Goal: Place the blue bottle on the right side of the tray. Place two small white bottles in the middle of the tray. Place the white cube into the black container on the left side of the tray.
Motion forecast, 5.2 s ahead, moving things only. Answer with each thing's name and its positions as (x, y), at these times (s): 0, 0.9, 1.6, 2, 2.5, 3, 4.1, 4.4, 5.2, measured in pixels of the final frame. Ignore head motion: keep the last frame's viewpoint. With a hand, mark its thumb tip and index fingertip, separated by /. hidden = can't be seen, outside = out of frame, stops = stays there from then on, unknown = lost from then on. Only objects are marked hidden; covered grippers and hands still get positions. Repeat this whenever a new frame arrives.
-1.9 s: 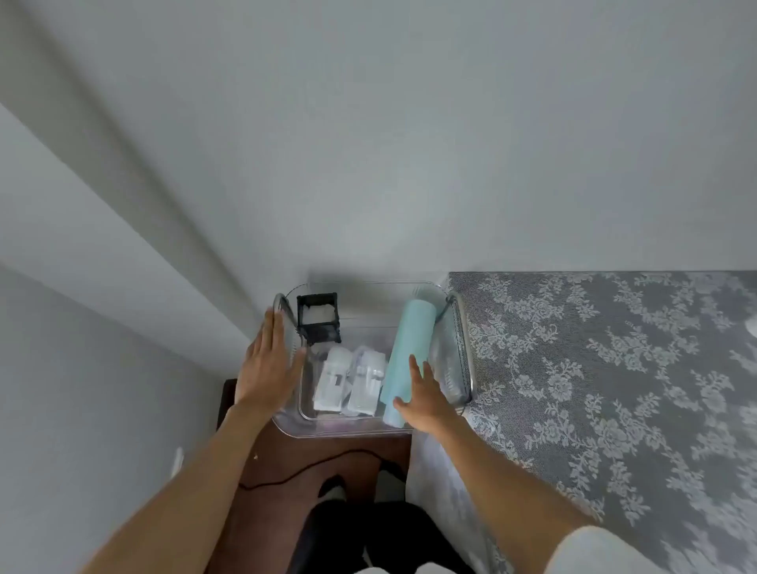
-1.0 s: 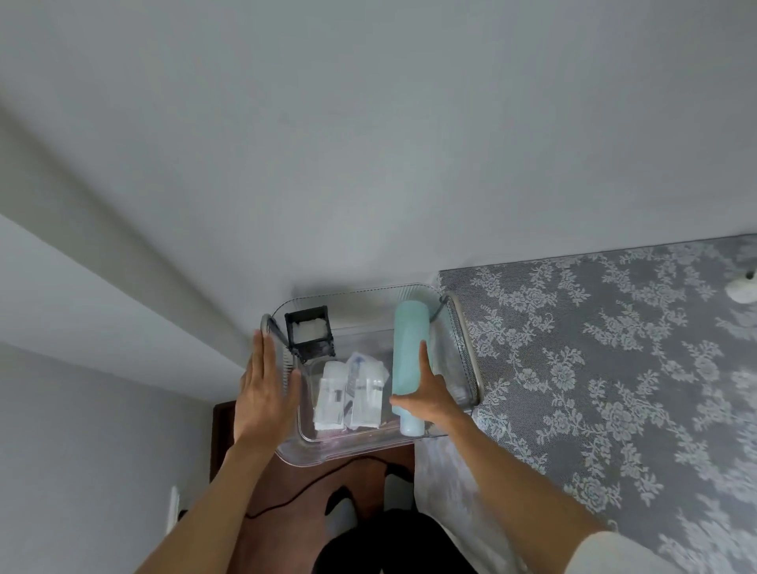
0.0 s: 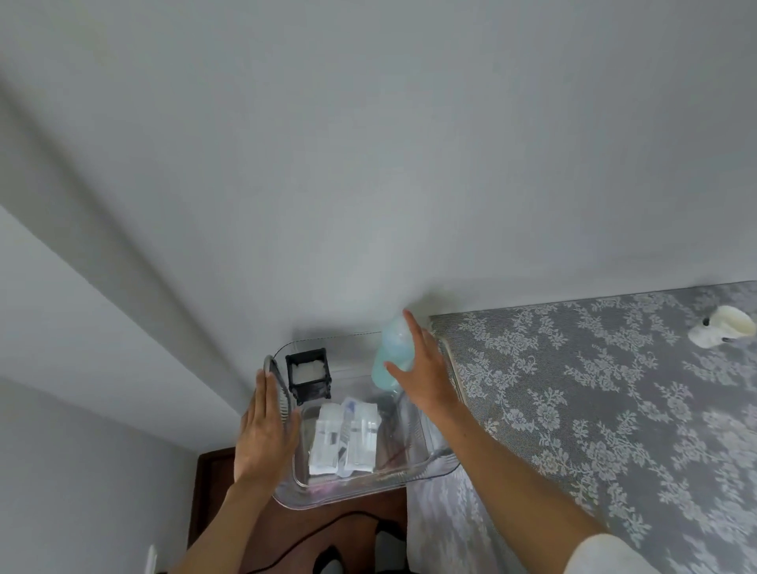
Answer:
large light blue bottle: (394, 354) (410, 348) stops
small white-capped bottle: (328, 432) (328, 432) (328, 432) (334, 421) (342, 410) (356, 382) (350, 365) stops
small white-capped bottle: (363, 430) (363, 430) (363, 430) (356, 419) (369, 404) (383, 375) (376, 360) stops
left hand: (298, 410)/(268, 374) (298, 408)/(268, 374) (334, 424)/(321, 395) (336, 429)/(325, 395) (346, 425)/(337, 388) (362, 399)/(352, 377) (353, 390)/(347, 360) (352, 404)/(343, 378) (320, 424)/(325, 423)
right hand: (386, 364)/(405, 309) (411, 352)/(423, 308) (362, 420)/(373, 388) (344, 424)/(361, 394) (355, 417)/(362, 385) (367, 392)/(383, 360) (369, 378)/(382, 364) (376, 392)/(382, 381) (370, 415)/(369, 414)

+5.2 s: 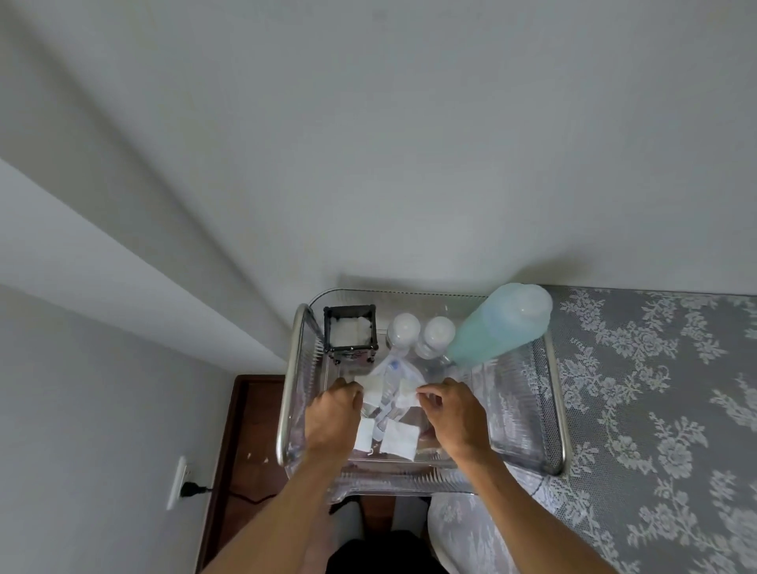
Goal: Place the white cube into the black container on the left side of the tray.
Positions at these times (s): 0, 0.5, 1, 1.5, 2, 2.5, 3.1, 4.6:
white square pad: (369, 389) (360, 330) (359, 325) hidden hidden hidden hidden hidden
white square pad: (408, 394) (412, 410) (418, 388) (348, 323) (348, 328) (349, 326) (349, 326) hidden
white square pad: (363, 434) (363, 434) (363, 434) (363, 434) (363, 434) (373, 446) (365, 432) (356, 328)
white square pad: (400, 439) (400, 439) (400, 439) (400, 439) (400, 439) (400, 439) (396, 439) (409, 396)
left hand: (357, 393)/(362, 391) (342, 335)/(348, 349) (338, 322)/(346, 332) (302, 371)/(295, 334) (301, 377)/(295, 338) (363, 438)/(370, 424) (338, 432)/(346, 420) (338, 313)/(339, 309)
right hand: (419, 393)/(417, 391) (421, 415)/(417, 407) (431, 395)/(428, 384) (357, 322)/(359, 322) (357, 324)/(358, 319) (420, 431)/(419, 423) (406, 440)/(406, 432) (423, 409)/(419, 398)

